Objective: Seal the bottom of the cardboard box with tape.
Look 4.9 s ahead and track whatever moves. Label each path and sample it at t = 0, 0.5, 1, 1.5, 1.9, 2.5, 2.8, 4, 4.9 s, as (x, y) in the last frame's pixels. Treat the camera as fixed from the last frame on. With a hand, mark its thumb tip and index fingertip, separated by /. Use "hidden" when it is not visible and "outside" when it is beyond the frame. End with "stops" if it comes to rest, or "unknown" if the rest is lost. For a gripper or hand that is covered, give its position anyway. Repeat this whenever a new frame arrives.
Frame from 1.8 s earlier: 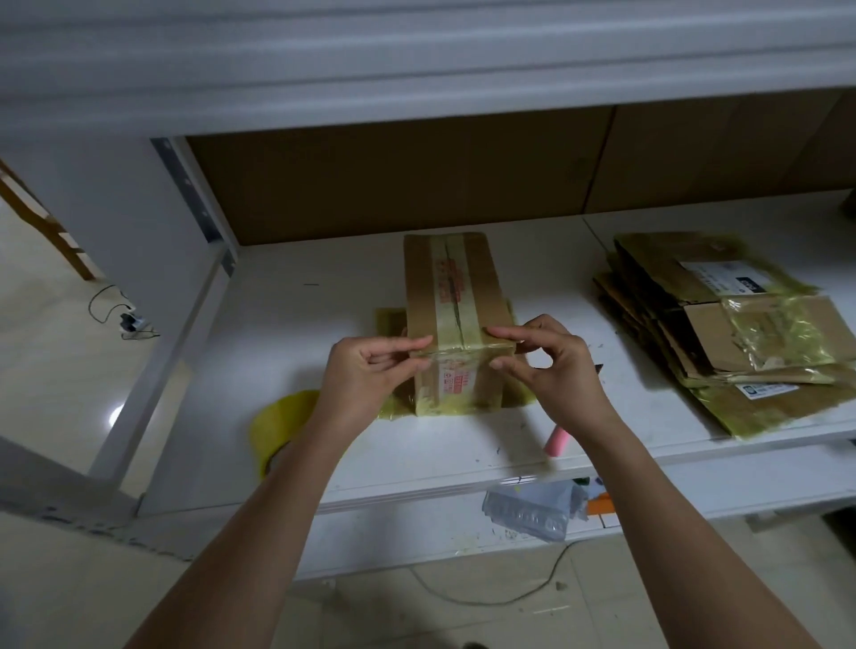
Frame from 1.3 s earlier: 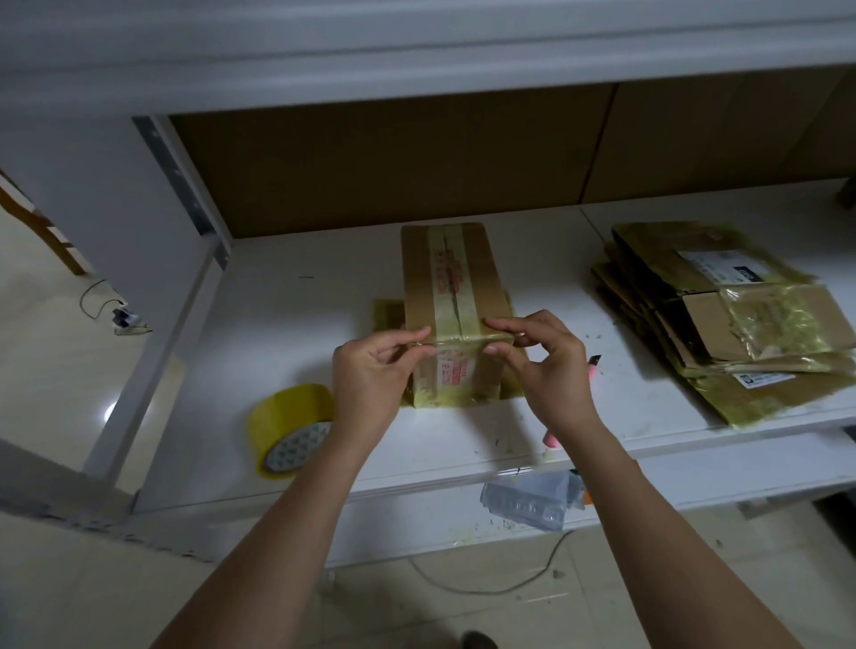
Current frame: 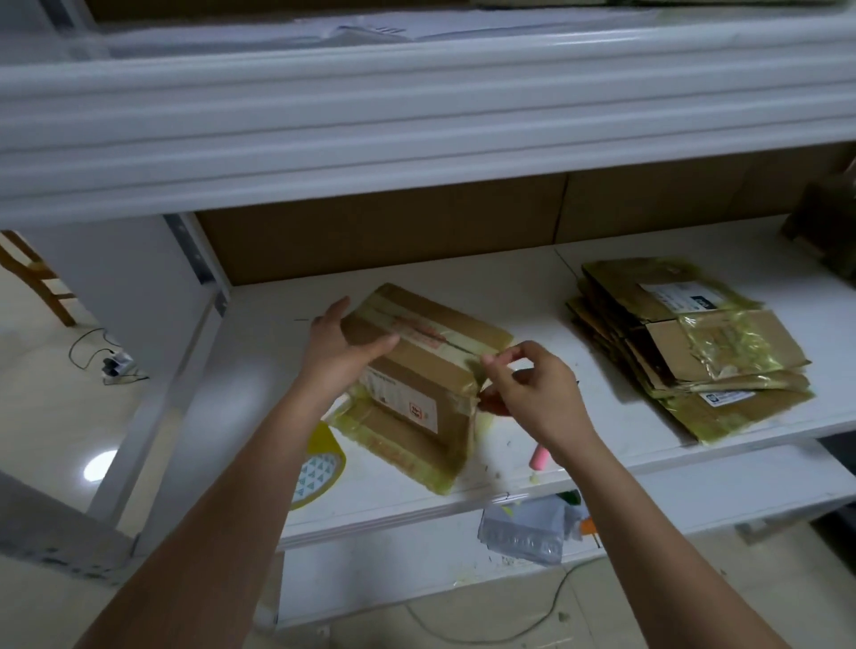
cardboard box with red-printed tape: (420, 375) (470, 346) (452, 350) stops
yellow tape roll: (316, 468) (316, 468) (316, 468) (316, 468) (316, 468) (257, 484) (236, 491) (198, 426) (358, 391)
left hand: (399, 336)/(347, 297) (379, 346)/(375, 339) (419, 379)/(426, 364) (417, 382)/(425, 373) (397, 391)/(389, 324) (286, 449)/(290, 438) (271, 459)/(278, 438) (263, 426)/(259, 348) (391, 408)/(402, 357)
right hand: (484, 353)/(497, 359) (487, 365)/(507, 311) (481, 387)/(475, 360) (483, 378)/(477, 365) (500, 386)/(483, 342) (367, 441)/(355, 432) (349, 449)/(332, 445) (378, 374)/(365, 373) (519, 360)/(528, 350)

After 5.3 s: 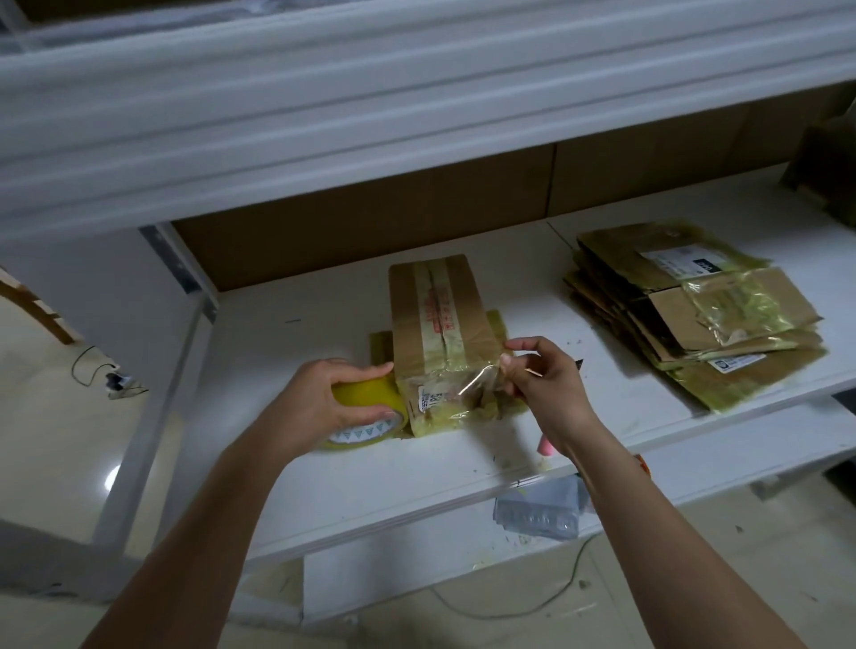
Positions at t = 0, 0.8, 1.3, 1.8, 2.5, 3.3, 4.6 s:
yellow tape roll: (365, 409) (371, 416) (384, 426) (348, 457) (375, 454) (379, 455) (382, 452)
pink utility knife: (548, 442) (548, 442) (548, 442) (548, 442) (551, 431) (497, 425) (572, 415)
left hand: (392, 412)/(395, 359) (409, 417)/(403, 364) (395, 383)/(411, 365) (398, 397)/(388, 404) (389, 392)/(388, 408) stops
right hand: (500, 359)/(504, 349) (491, 357)/(494, 313) (444, 340)/(471, 317) (455, 347)/(477, 313) (553, 345)/(543, 326) (466, 372)/(461, 358) (584, 418)/(577, 383)

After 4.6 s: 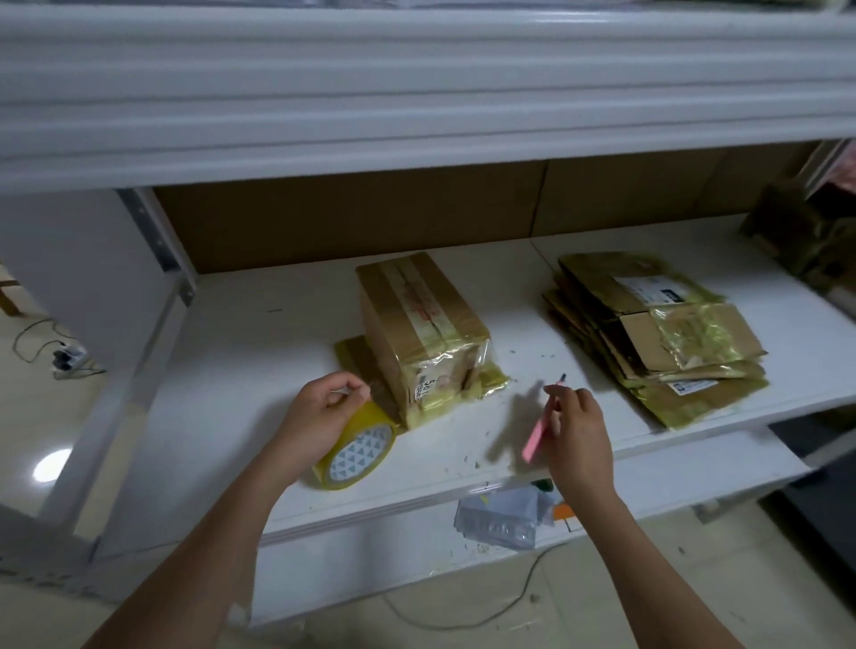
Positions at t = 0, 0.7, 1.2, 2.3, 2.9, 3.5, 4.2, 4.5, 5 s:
yellow tape roll: (356, 446) (327, 476) (252, 482) (265, 459) stops
pink utility knife: (542, 423) (531, 409) stops
left hand: (369, 384)/(368, 398) (362, 429)/(366, 429) (272, 480)/(263, 433) (365, 358)/(372, 362) (394, 365)/(395, 364) (440, 384)/(440, 352) (419, 366)/(425, 343) (422, 369)/(424, 344) (386, 392)/(434, 355)
right hand: (552, 427)/(548, 394) (364, 440)/(376, 457) (313, 448)/(336, 468) (471, 326)/(470, 304) (459, 375)/(461, 334) (458, 379)/(463, 337) (468, 369)/(461, 338) (476, 366)/(465, 338) (509, 376)/(470, 343)

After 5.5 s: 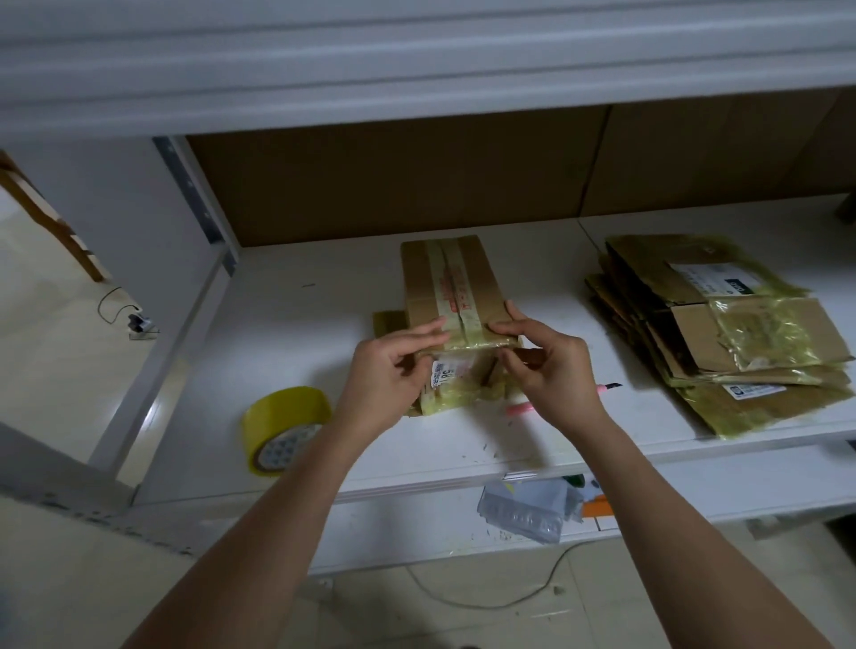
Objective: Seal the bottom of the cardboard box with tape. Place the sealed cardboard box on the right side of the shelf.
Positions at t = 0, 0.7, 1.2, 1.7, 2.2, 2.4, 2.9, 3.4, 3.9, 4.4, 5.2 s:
cardboard box with red-printed tape: (453, 321) (456, 321) (452, 320) (452, 321) (455, 264) (446, 262) (470, 283) (487, 264) (777, 252) outside outside
left hand: (428, 362)/(448, 331) (435, 357)/(446, 331) (441, 349)/(447, 336) (418, 294)/(415, 288) (418, 274)/(417, 257) (423, 300)/(406, 258) (433, 344)/(417, 313) (444, 336)/(437, 291) (626, 324)/(656, 297) outside outside
right hand: (503, 356)/(490, 329) (497, 351)/(496, 333) (474, 335)/(490, 334) (499, 288)/(524, 257) (472, 325)/(504, 246) (469, 317)/(497, 248) (506, 329)/(517, 266) (548, 305)/(536, 278) outside outside outside

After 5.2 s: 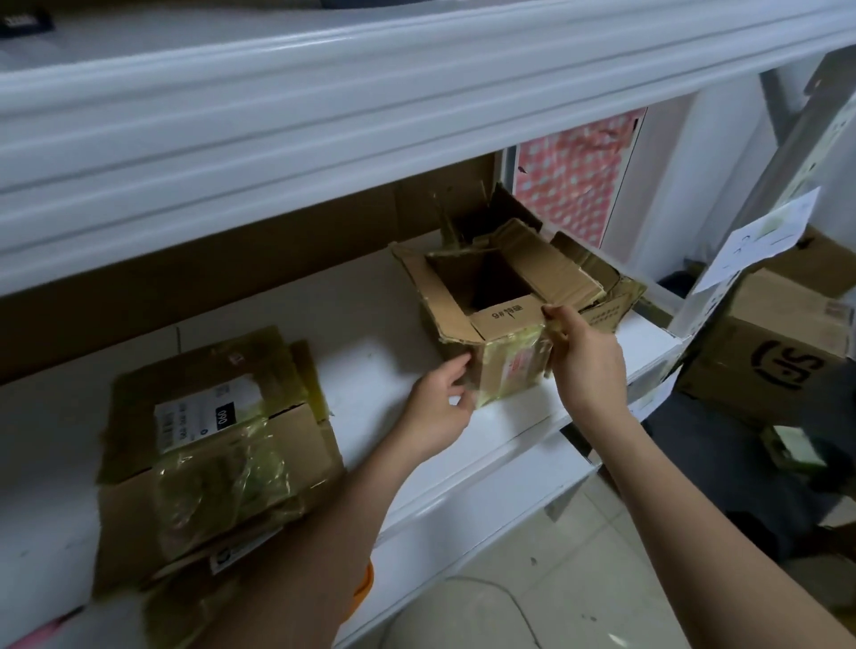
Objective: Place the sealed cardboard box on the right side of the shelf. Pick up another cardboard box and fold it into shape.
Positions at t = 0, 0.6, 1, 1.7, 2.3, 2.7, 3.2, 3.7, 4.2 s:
cardboard box with red-printed tape: (495, 314) (489, 298) stops
cardboard box with black-and-white label: (214, 448) (232, 441) (171, 449) outside outside outside outside outside outside
left hand: (470, 393)/(465, 352) (164, 444)/(153, 429) (68, 507)/(80, 478) outside outside outside outside outside outside
right hand: (567, 336)/(545, 302) (325, 428)/(346, 408) (241, 431)/(248, 421) outside outside outside outside outside outside

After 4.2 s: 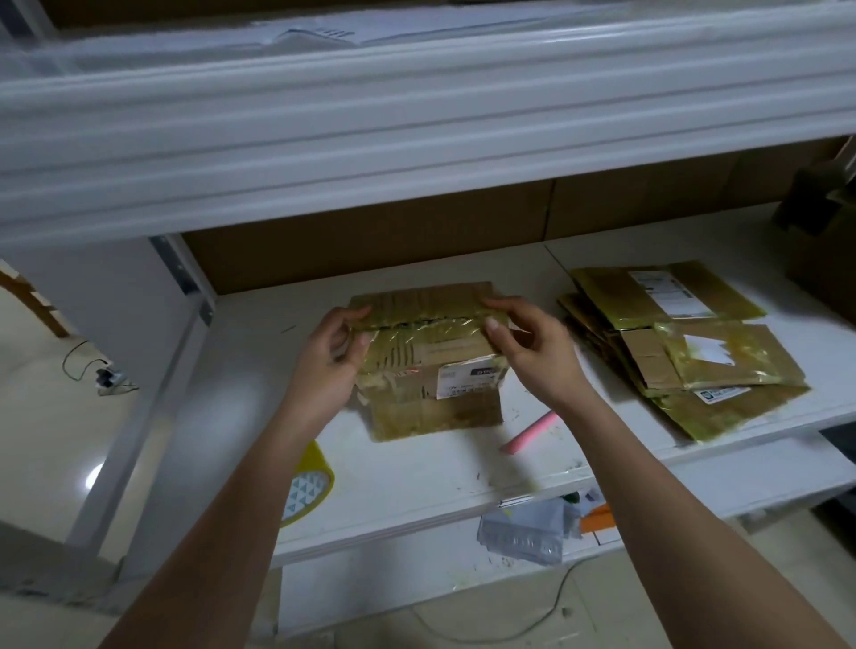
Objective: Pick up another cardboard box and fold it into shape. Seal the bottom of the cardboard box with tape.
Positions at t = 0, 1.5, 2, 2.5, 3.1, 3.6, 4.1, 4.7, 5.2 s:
cardboard box with black-and-white label: (428, 359) (400, 384) (398, 392) (377, 394) stops
yellow tape roll: (304, 483) (304, 483) (304, 483) (304, 483) (284, 482) (270, 480) (273, 481) (273, 482) (280, 486)
left hand: (367, 331)/(374, 309) (361, 356)/(348, 347) (359, 354)/(353, 353) (324, 383)/(308, 371) (278, 463)/(277, 451) (256, 451)/(278, 449) (243, 460)/(270, 455) (242, 465)/(264, 450) (252, 524)/(247, 463)
right hand: (487, 320)/(479, 303) (475, 337)/(474, 339) (477, 338)/(475, 337) (457, 331)/(479, 311) (358, 478)/(334, 438) (320, 508)/(335, 460) (313, 505)/(322, 481) (324, 492)/(326, 489) (328, 464)/(307, 455)

